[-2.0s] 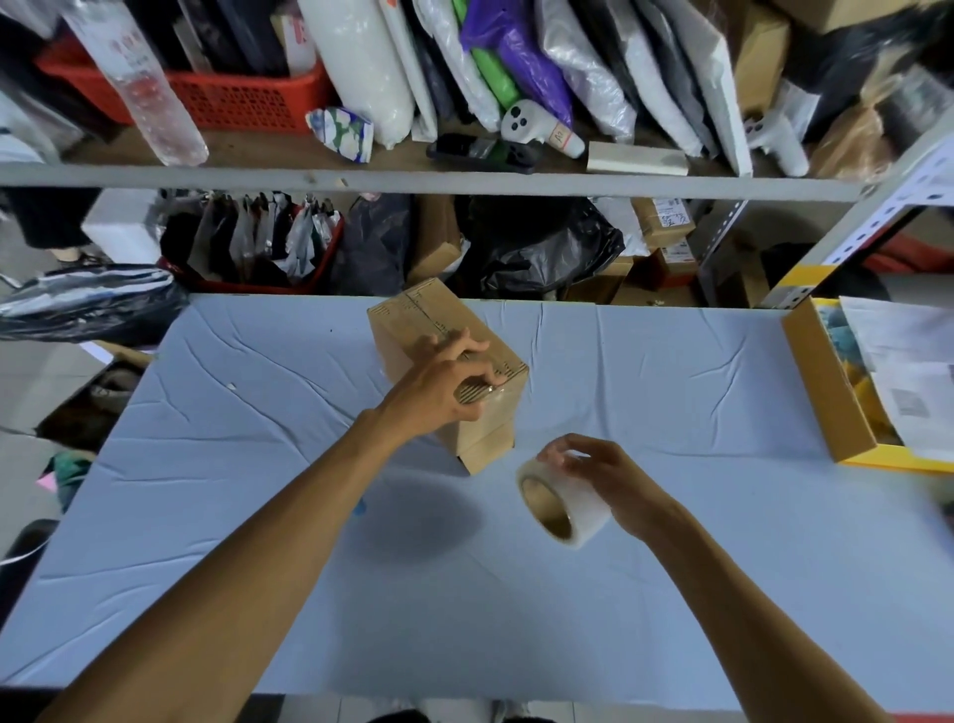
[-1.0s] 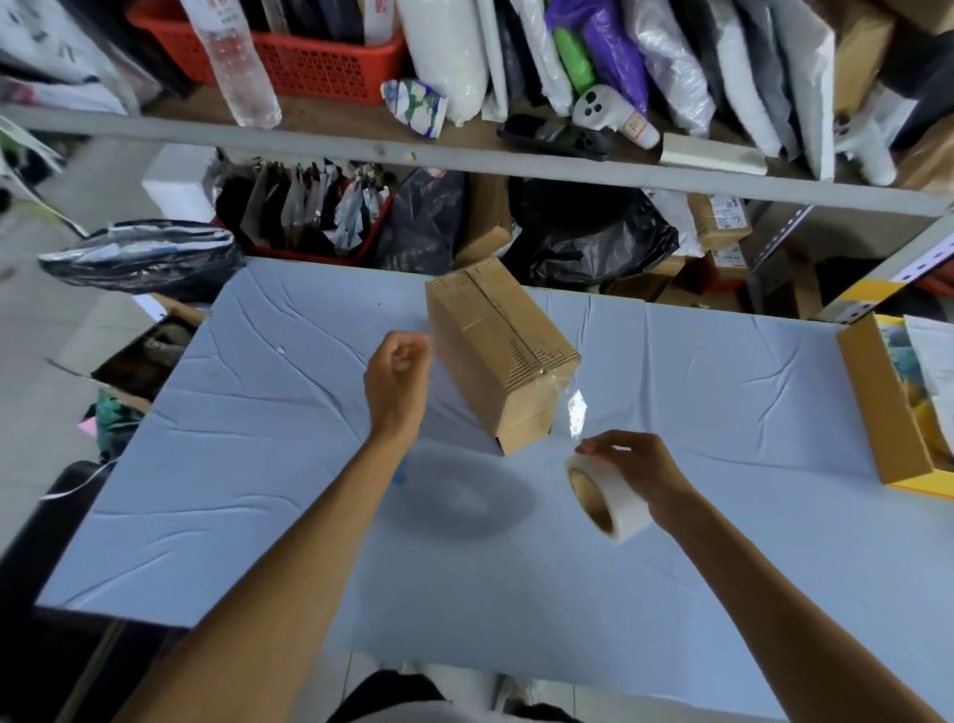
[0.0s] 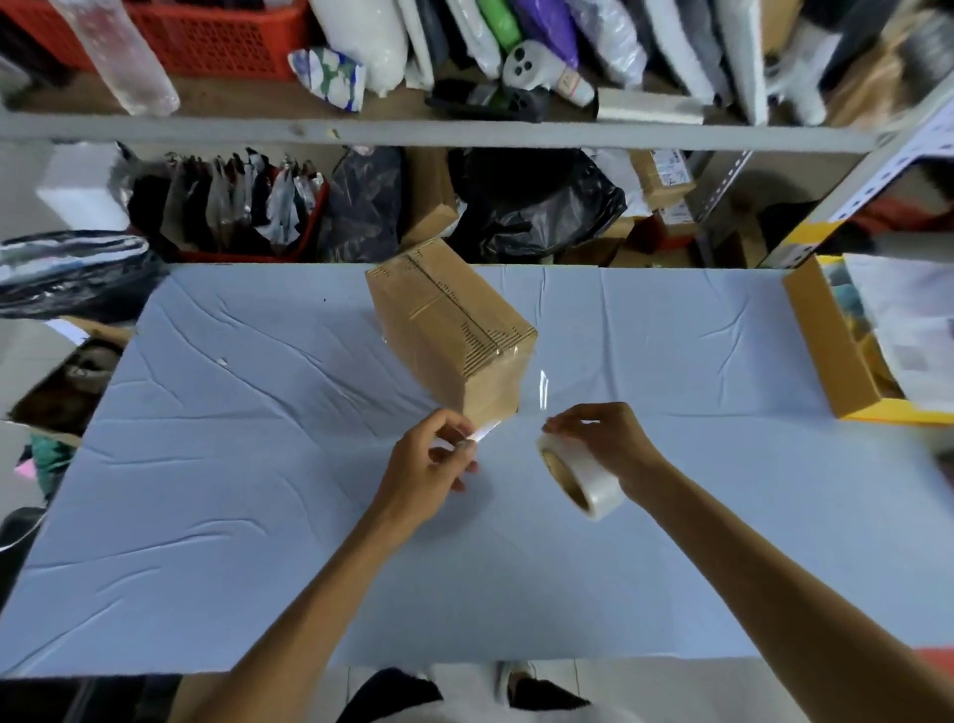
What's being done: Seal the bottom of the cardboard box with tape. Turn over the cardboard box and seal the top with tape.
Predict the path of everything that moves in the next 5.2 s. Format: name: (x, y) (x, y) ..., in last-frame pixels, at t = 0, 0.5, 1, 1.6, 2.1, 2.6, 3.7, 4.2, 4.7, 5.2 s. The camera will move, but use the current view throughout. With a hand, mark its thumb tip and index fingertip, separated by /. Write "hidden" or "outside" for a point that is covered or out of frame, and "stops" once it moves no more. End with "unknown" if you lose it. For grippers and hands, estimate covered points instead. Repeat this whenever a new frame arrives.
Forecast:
roll of clear tape: (581, 474) (585, 469) (584, 469) (595, 469) (623, 487) (610, 515) (591, 447) (567, 455) stops
small blue-handled knife: (471, 438) (495, 402) (515, 379) (507, 384) (504, 381) (501, 381) (502, 376) (439, 469) (421, 482) (421, 482)
left hand: (474, 444)/(476, 443) (503, 394)/(490, 408) (519, 377)/(507, 384) (516, 383)/(504, 393) (506, 382)/(494, 389) (506, 381)/(498, 387) (511, 371)/(499, 380) (453, 471)/(439, 471) (435, 422)/(423, 410) (502, 357)/(497, 313)
right hand: (549, 423)/(546, 427) (555, 416)/(552, 421) (552, 416)/(553, 422) (559, 415)/(561, 421) (592, 445)/(587, 457) (567, 483)/(564, 490) (543, 471)/(565, 409) (542, 495)/(550, 425) (515, 412)/(553, 363) (510, 381)/(530, 367)

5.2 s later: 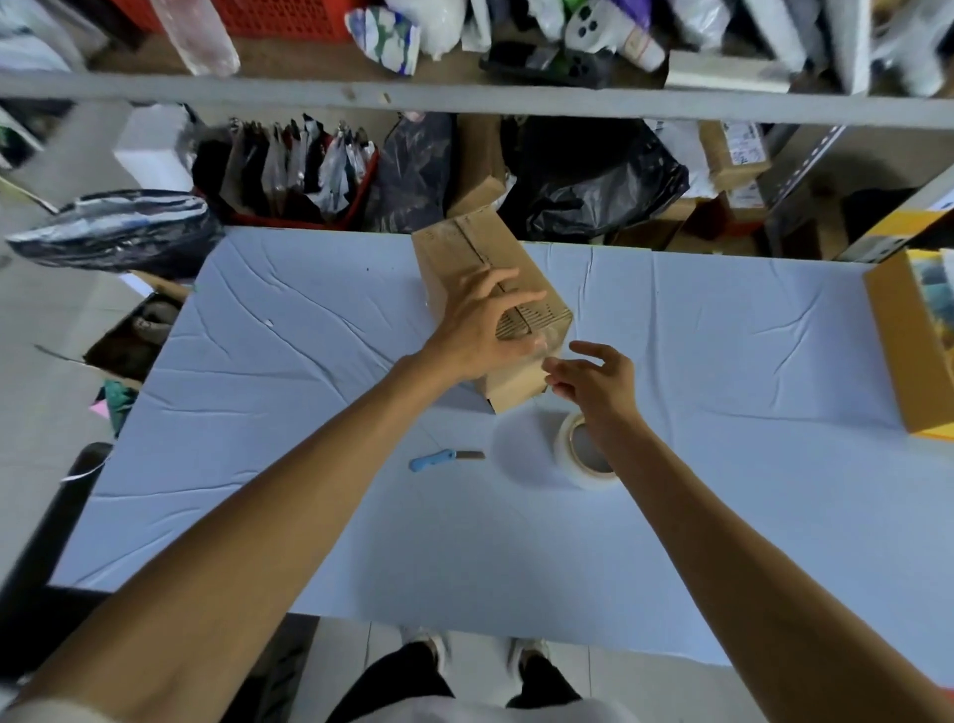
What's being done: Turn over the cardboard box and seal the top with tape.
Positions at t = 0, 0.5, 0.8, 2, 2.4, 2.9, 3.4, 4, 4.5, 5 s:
brown cardboard box: (492, 304) (485, 308) (487, 306) (424, 342) stops
roll of clear tape: (593, 450) (593, 450) (593, 450) (593, 450) (593, 450) (592, 448) (601, 424) (614, 267) (589, 301) (582, 309)
left hand: (541, 337)/(539, 291) (520, 350)/(528, 300) (514, 365)/(531, 296) (483, 390)/(493, 284) (491, 377)/(491, 277) (486, 376)/(494, 267) (521, 346)/(520, 256) (543, 239)/(548, 246) (523, 235)/(522, 239) (545, 255)/(534, 268)
right hand: (547, 363)/(569, 350) (540, 369)/(590, 360) (531, 354)/(561, 325) (499, 370)/(519, 335) (498, 361)/(507, 331) (570, 449)/(581, 407) (581, 435)/(588, 427) (585, 297)/(597, 280) (559, 298)/(584, 290) (556, 307)/(570, 300)

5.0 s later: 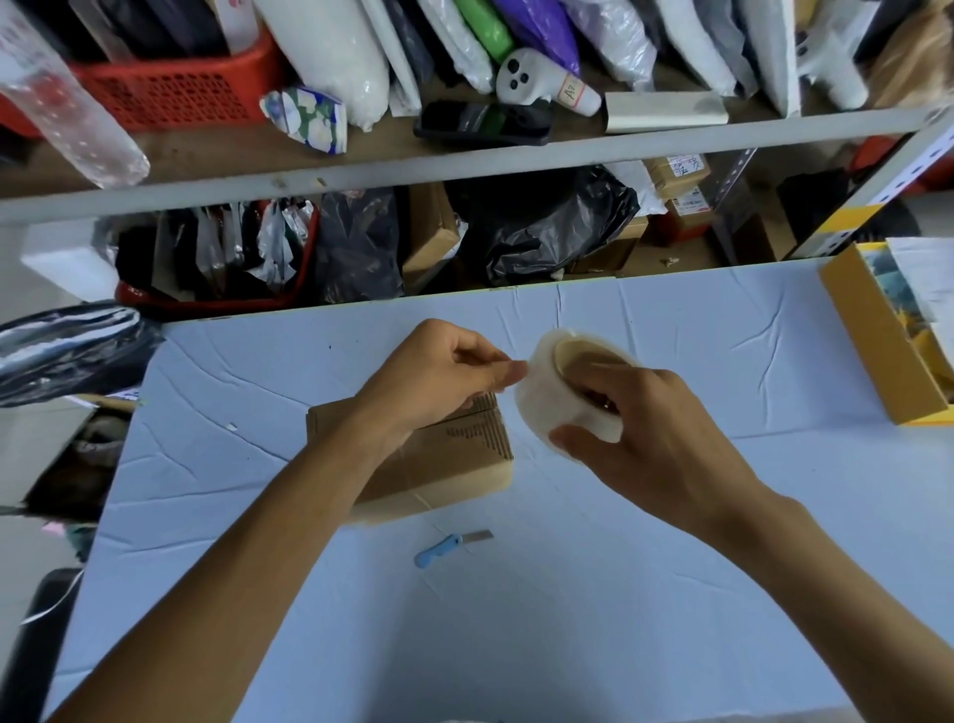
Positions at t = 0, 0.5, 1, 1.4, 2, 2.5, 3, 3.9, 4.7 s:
roll of clear tape: (575, 391) (580, 413) (580, 439) (574, 443) (580, 519) (566, 550) (543, 534) (537, 519) (532, 525)
left hand: (535, 363)/(522, 369) (510, 334)/(505, 334) (524, 301)/(507, 308) (517, 318)/(502, 324) (496, 334)/(483, 336) (509, 331)/(496, 331) (495, 341)/(482, 340) (487, 345)/(474, 345) (501, 367)/(491, 368)
right hand: (557, 420)/(571, 410) (554, 407)/(596, 426) (557, 429)/(567, 428) (554, 462)/(573, 452) (549, 460)/(559, 492) (535, 463)/(562, 525) (520, 457)/(552, 507) (508, 448)/(525, 500) (503, 454)/(520, 501)

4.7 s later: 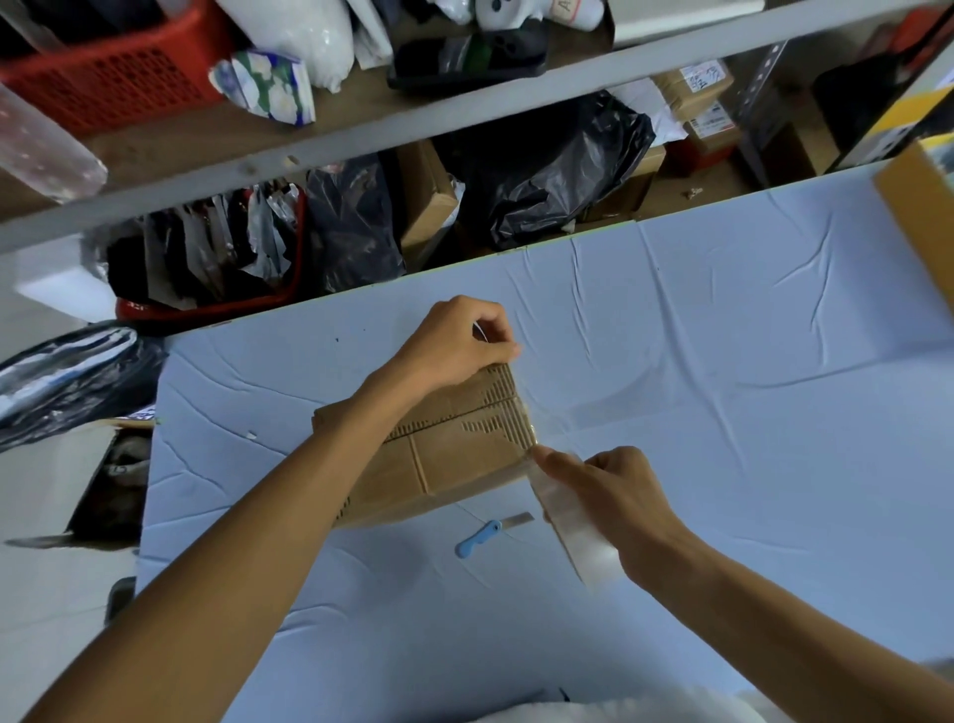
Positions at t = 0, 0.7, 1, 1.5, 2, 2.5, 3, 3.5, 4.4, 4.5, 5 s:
brown cardboard box: (429, 444) (429, 444) (427, 455) (420, 405) (421, 416) (420, 415) (413, 413) stops
roll of clear tape: (578, 522) (582, 517) (578, 517) (564, 446) (578, 451) (574, 449) (585, 488) (617, 522) (621, 541) stops
left hand: (521, 345)/(510, 347) (520, 333)/(517, 319) (511, 499)/(533, 410) (503, 407)/(517, 349) (530, 366)/(526, 366) (533, 385)/(533, 382) (522, 377)/(521, 374) (515, 372)/(519, 371) (510, 373)/(527, 359) (508, 380)/(520, 366) (510, 523)/(490, 517)
right hand: (536, 443)/(560, 489) (540, 448)/(573, 496) (533, 442)/(558, 487) (543, 403)/(567, 397) (544, 407)/(570, 408) (540, 404)/(564, 403) (562, 463)/(557, 430) (575, 465)/(566, 472) (566, 475)/(581, 483) stops

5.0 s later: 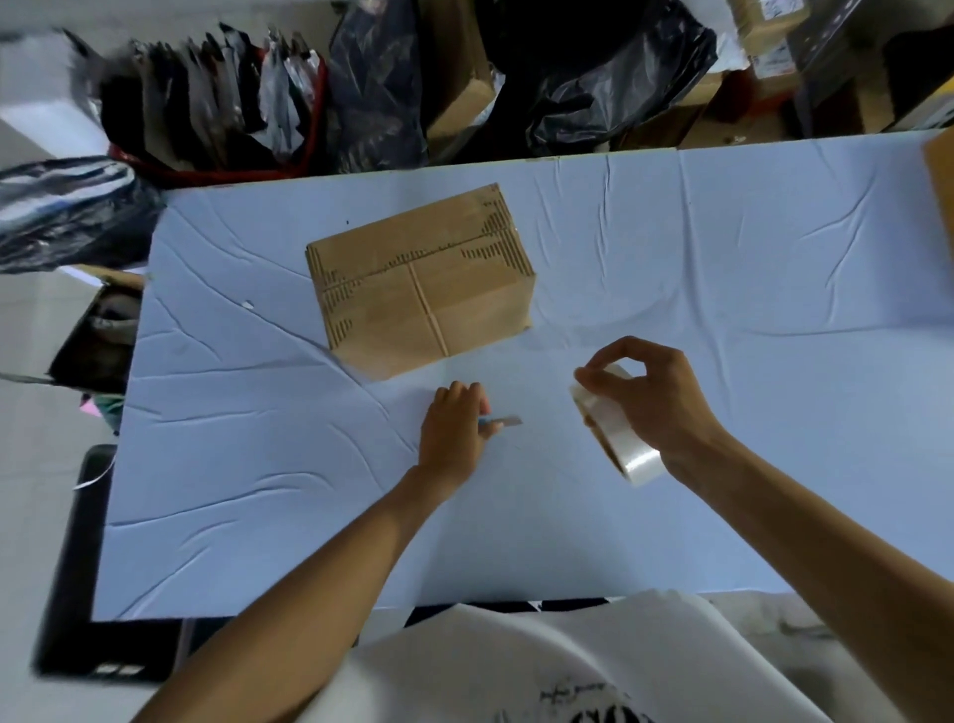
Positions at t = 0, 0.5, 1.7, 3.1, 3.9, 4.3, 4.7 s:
roll of clear tape: (619, 428) (617, 412) (613, 419) (670, 466) (679, 426) (655, 380) (638, 407)
small blue-handled knife: (486, 422) (491, 360) (528, 316) (523, 326) (523, 325) (521, 332) (506, 415)
left hand: (499, 422)/(481, 414) (508, 350)/(505, 358) (546, 306)/(525, 318) (537, 323)/(519, 332) (538, 323)/(523, 329) (541, 330)/(523, 331) (529, 411)/(508, 419)
right hand: (573, 368)/(590, 374) (578, 350)/(589, 358) (573, 350)/(581, 359) (620, 432)/(618, 423) (610, 428)/(615, 375) (609, 400)/(628, 328) (599, 441)/(614, 353)

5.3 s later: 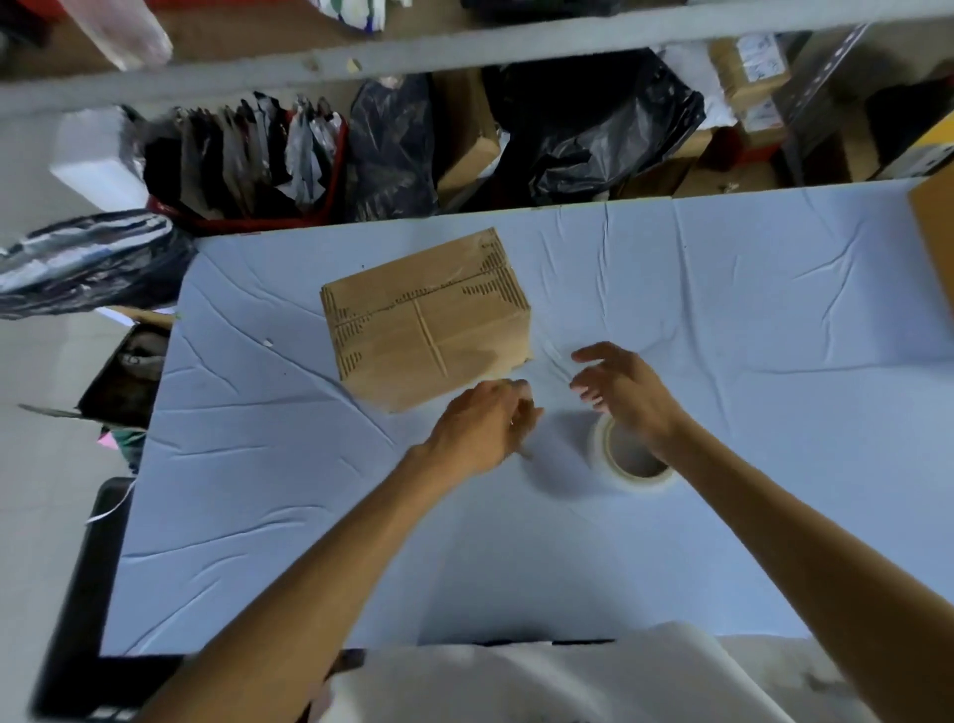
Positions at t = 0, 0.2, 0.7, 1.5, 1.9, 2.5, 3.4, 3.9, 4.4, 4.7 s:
brown cardboard box: (428, 319) (428, 319) (427, 314) (424, 320) (422, 318) (419, 323) (435, 320) (456, 316) (483, 302) (486, 308)
small blue-handled knife: (514, 446) (495, 440) stops
left hand: (541, 407)/(521, 413) (522, 290)/(519, 291) (534, 315)/(538, 308) (528, 324)/(522, 278) (520, 329)/(495, 262) (423, 371)/(389, 279) (433, 367)/(404, 275) (431, 375)/(371, 276) (485, 360)/(421, 281) (470, 337)/(449, 277)
right hand: (575, 372)/(574, 361) (564, 308)/(554, 329) (543, 344)/(541, 340) (533, 333)/(552, 317) (550, 349)/(555, 337) (508, 345)/(517, 318) (521, 306)/(524, 315) (539, 290)/(536, 277) (496, 290)/(534, 271) (473, 363)/(525, 267)

